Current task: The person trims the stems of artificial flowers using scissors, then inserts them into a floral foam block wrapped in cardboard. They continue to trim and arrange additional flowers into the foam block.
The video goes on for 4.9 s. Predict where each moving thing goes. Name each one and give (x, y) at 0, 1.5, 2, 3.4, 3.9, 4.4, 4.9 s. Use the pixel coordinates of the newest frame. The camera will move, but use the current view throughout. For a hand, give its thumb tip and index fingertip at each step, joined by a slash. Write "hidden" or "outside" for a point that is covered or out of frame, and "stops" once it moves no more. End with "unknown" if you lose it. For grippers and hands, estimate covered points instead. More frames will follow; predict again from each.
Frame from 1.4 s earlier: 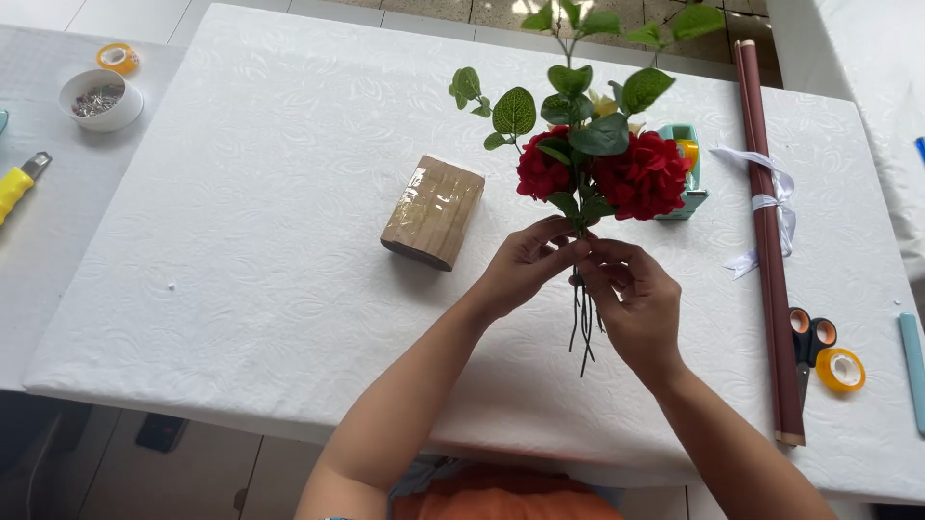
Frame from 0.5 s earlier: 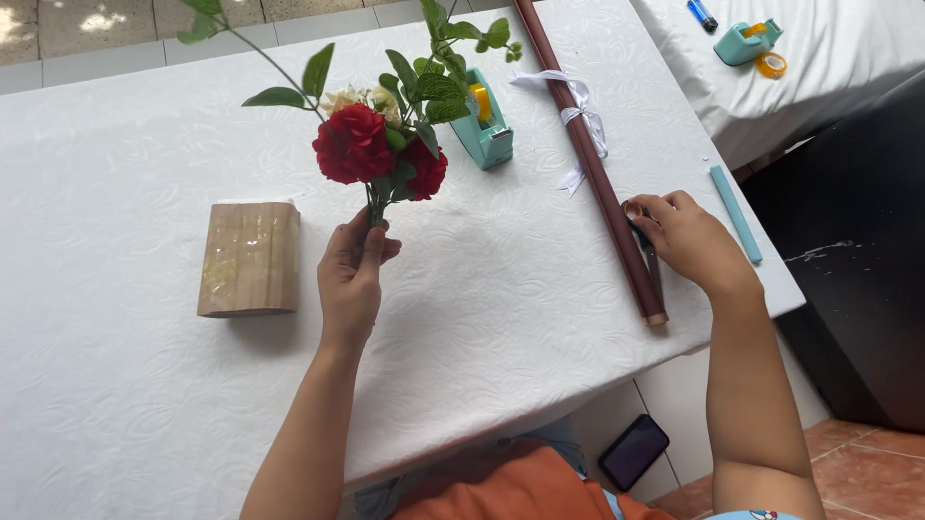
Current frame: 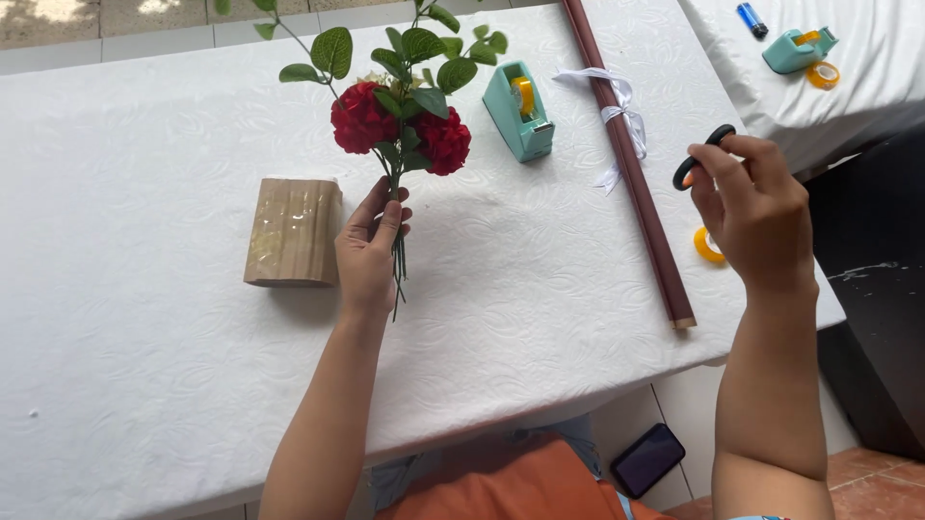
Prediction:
black and orange scissors: (704, 159) (400, 274) (377, 281) (382, 280) (387, 273) (389, 259) (392, 252)
artificial green leafy branch: (397, 87) (289, 70) (299, 63) (309, 43) (303, 29) (310, 33) (345, 31)
smaller red artificial flower: (439, 142) (337, 121) (328, 145) (314, 150) (312, 147) (309, 150) (307, 159)
larger red artificial flower: (363, 118) (263, 105) (281, 92) (305, 95) (313, 92) (325, 85) (348, 87)
cream artificial flower sprig: (379, 79) hidden (238, 82) (254, 74) (255, 73) (268, 75) (292, 69)
left hand: (395, 206)/(386, 181) (340, 210)/(323, 175) (339, 205)/(325, 172) (370, 211)/(354, 185) (377, 210)/(361, 185) (376, 202)/(361, 179) (362, 201)/(357, 178)
right hand: (697, 166)/(696, 145) (464, 308)/(437, 269) (448, 302)/(420, 288) (419, 317)/(401, 276) (420, 305)/(404, 268) (426, 288)/(415, 266) (436, 270)/(422, 260)

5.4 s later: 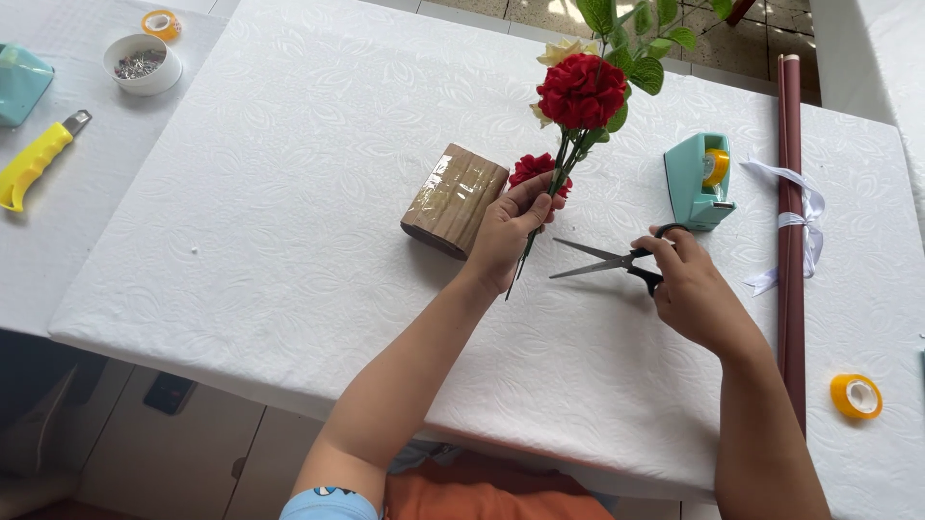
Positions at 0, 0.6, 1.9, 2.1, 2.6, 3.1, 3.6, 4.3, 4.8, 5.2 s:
artificial green leafy branch: (626, 64) (722, 99) (723, 132) (715, 140) (730, 156) (692, 135) (686, 136) stops
larger red artificial flower: (582, 91) (664, 140) (670, 179) (663, 174) (659, 169) (646, 150) (636, 144) (635, 147) (634, 149) (627, 145)
cream artificial flower sprig: (562, 58) (655, 90) (656, 136) (660, 130) (702, 142) (733, 174) (713, 171) (711, 173) (710, 171) (697, 157)
small yellowish tape piece: hidden hidden hidden hidden hidden hidden (833, 278) (851, 275) (840, 280) (840, 280)
left hand: (552, 193)/(558, 170) (603, 250)/(617, 222) (623, 274)/(619, 257) (621, 270)/(617, 253) (618, 265)/(621, 252) (601, 253)/(614, 239) (602, 248)/(612, 234) (604, 251)/(613, 235) (604, 251)/(612, 235) (614, 253)/(614, 236)
right hand: (666, 286)/(637, 239) (676, 285)/(654, 239) (637, 250)/(635, 251) (634, 258)/(635, 251) (636, 254)/(633, 245) (716, 230)/(729, 211) (841, 285)/(833, 286) (866, 289)/(882, 271) (850, 289)/(881, 259) (671, 240)/(681, 240)

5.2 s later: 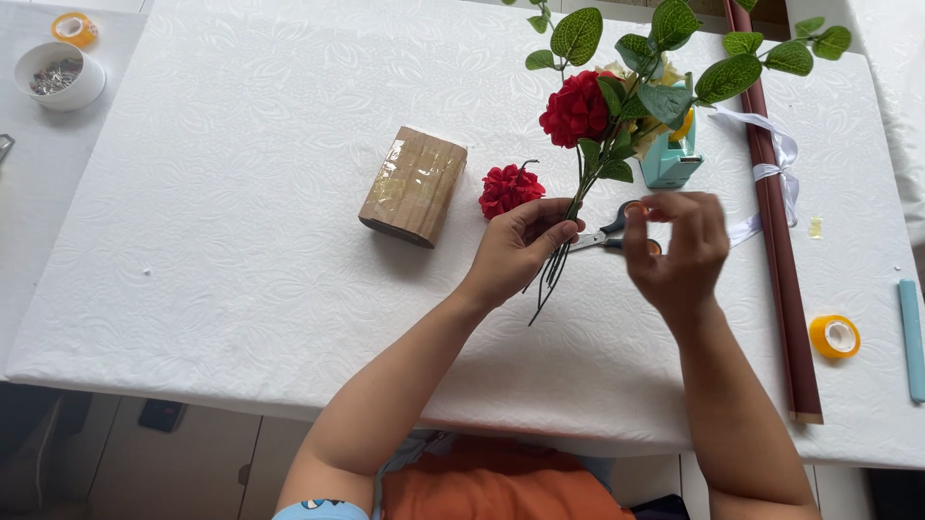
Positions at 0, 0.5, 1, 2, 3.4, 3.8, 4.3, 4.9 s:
artificial green leafy branch: (640, 94) (640, 99) (657, 104) (599, 71) (633, 100) (698, 125) (622, 127) (616, 125)
larger red artificial flower: (578, 110) (581, 119) (620, 143) (562, 132) (536, 144) stops
cream artificial flower sprig: (650, 116) (639, 91) (695, 160) (629, 119) (599, 135) stops
left hand: (579, 226)/(579, 206) (578, 232)/(575, 208) (572, 224)/(582, 206) (517, 179)/(548, 171) (553, 205)/(556, 191) (588, 239)/(586, 230) (576, 227)/(580, 216) (578, 236)/(577, 224)
right hand: (636, 205)/(646, 204) (587, 228)/(573, 211) (599, 219)/(593, 210) (591, 214)/(597, 176) (605, 228)/(606, 200) (613, 220)/(603, 211) (585, 242)/(575, 240) (587, 238)/(569, 238)

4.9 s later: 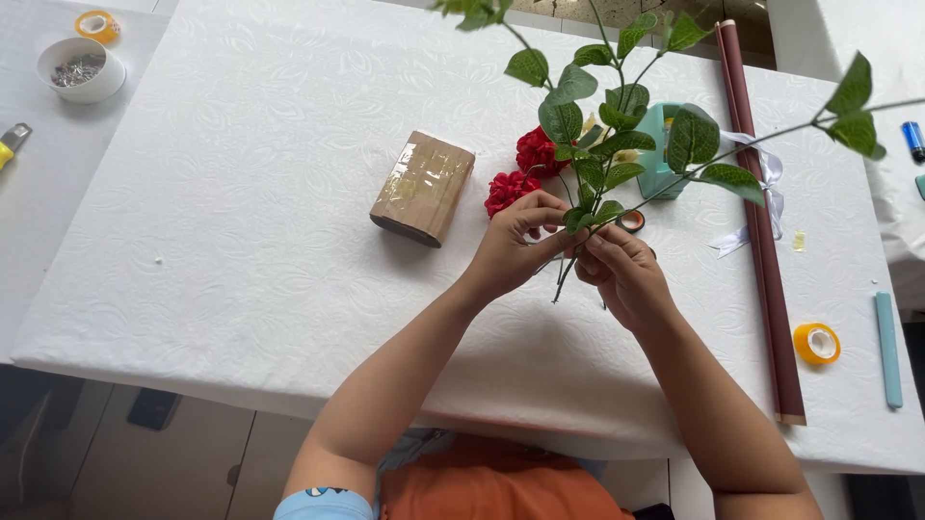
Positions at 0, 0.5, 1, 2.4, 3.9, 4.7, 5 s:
artificial green leafy branch: (622, 133) (613, 125) (628, 122) (700, 160) (677, 170) (663, 150) (644, 138)
left hand: (584, 234)/(583, 224) (581, 234)/(580, 221) (584, 237)/(584, 224) (601, 261)/(607, 244) (610, 264)/(610, 244) (605, 259)/(606, 235) (594, 246)/(592, 216)
right hand: (591, 239)/(574, 238) (598, 231)/(577, 238) (598, 227)/(575, 235) (656, 226)/(658, 210) (661, 220)/(685, 219) (676, 213)/(658, 187) (601, 259)/(599, 221)

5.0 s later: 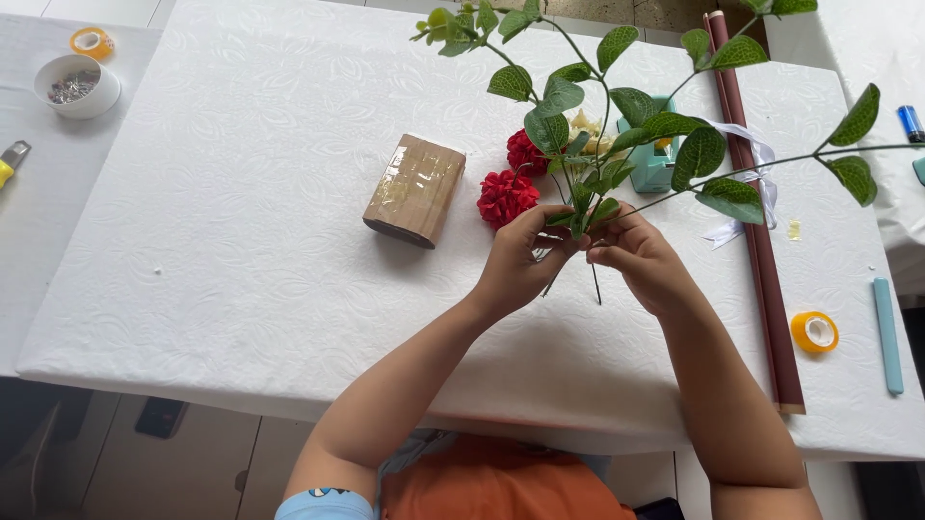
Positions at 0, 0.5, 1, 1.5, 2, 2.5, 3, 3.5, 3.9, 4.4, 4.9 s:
cardboard-wrapped foam block: (413, 191) (413, 191) (413, 191) (421, 181) (452, 156) (433, 153) (427, 145) (455, 159) (485, 186) (496, 180) (467, 158)
artificial green leafy branch: (629, 133) (604, 115) (607, 113) (703, 141) (645, 106) (581, 90) (557, 60) (615, 57) (673, 28) (759, 109) (694, 61)
left hand: (583, 242)/(580, 213) (574, 224)/(569, 189) (558, 203)/(538, 161) (474, 191)/(405, 145) (493, 203)/(418, 125) (467, 173)/(412, 119) (455, 162)/(414, 123) (478, 179)/(458, 154) (513, 228)/(476, 162) (509, 202)/(490, 170) (472, 178)/(471, 154)
right hand: (592, 255)/(588, 217) (569, 249)/(568, 236) (571, 243)/(563, 238) (603, 220)/(586, 209) (617, 219)/(600, 231) (524, 224)/(552, 214) (516, 177)/(539, 175) (563, 151)/(581, 152) (639, 106)/(624, 133) (702, 126)/(671, 143) (601, 98)/(576, 131)

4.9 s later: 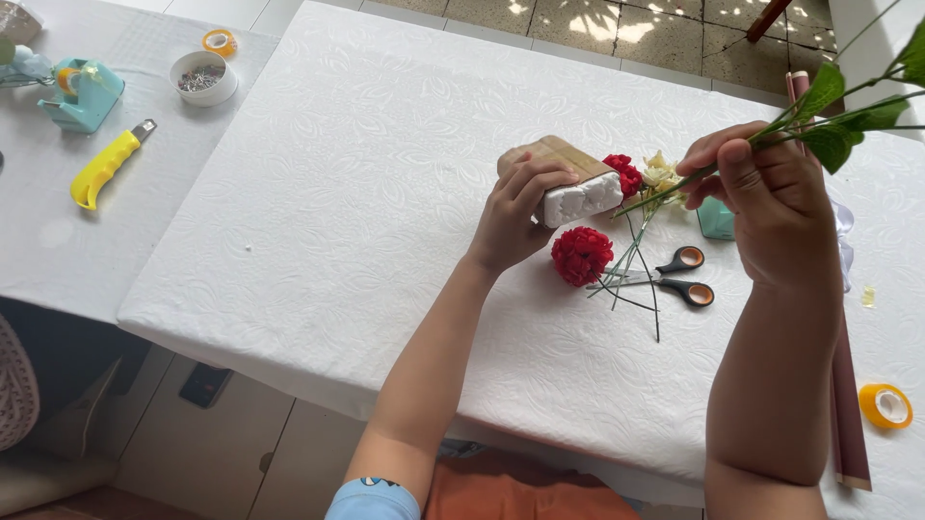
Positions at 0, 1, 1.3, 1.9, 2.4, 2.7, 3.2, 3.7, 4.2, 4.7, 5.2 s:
cardboard-wrapped foam block: (568, 182) (581, 201) (584, 211) (582, 199) (578, 198) (584, 200) stops
artificial green leafy branch: (831, 118) (798, 137) (776, 117) (731, 102) (693, 100) (749, 88) (732, 88) (740, 84) (746, 80) (710, 89) (669, 84)
left hand: (564, 201)/(572, 179) (596, 243)/(572, 183) (596, 246)/(584, 193) (591, 238)/(576, 189) (591, 241)/(575, 192) (593, 233)/(578, 195) (593, 232)/(579, 193) (596, 234)/(585, 195) (598, 240)/(590, 193) stops
right hand: (727, 142)/(691, 169) (659, 148)/(642, 155) (649, 148)/(657, 135) (614, 154)/(605, 155) (602, 161)/(589, 155) (656, 145)/(643, 122) (647, 155)/(628, 131) (663, 136)/(642, 136) (681, 131)/(681, 113) (672, 146)/(659, 155) (637, 150)/(626, 155)

